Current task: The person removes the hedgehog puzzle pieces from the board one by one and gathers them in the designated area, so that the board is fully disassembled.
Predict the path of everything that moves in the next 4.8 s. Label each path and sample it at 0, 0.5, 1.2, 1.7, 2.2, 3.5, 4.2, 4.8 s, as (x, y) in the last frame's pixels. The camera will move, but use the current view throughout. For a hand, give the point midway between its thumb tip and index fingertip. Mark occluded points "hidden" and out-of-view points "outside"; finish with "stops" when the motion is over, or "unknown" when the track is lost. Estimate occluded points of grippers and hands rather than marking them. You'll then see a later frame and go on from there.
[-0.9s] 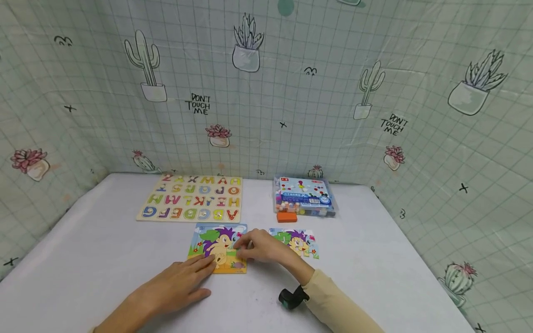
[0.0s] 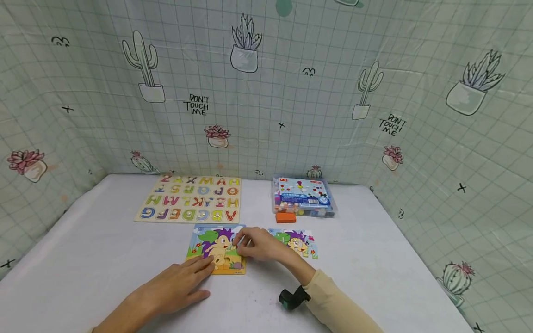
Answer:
yellow-green corner puzzle piece with purple patch: (235, 260) (265, 262) (311, 268) stops
yellow puzzle piece with hedgehog belly and feet: (219, 263) (219, 263) (219, 263) (219, 263) (219, 263) (218, 263) (217, 260) (245, 257)
left hand: (217, 279) (217, 279) (217, 278) (217, 278) (212, 275) (204, 281) (204, 281) unknown
right hand: (239, 247) (270, 248) (314, 256) (313, 253) (276, 253) (228, 255) (227, 253) (255, 248)

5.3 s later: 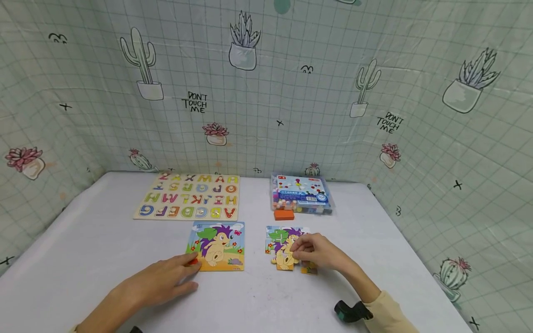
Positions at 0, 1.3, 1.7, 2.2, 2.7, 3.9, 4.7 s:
yellow-green corner puzzle piece with red fruit: (196, 259) (196, 259) (196, 259) (196, 259) (195, 259) (197, 257) (266, 260)
right hand: (294, 252) (270, 248) (230, 253) (209, 247) (206, 247) (208, 243) (272, 247)

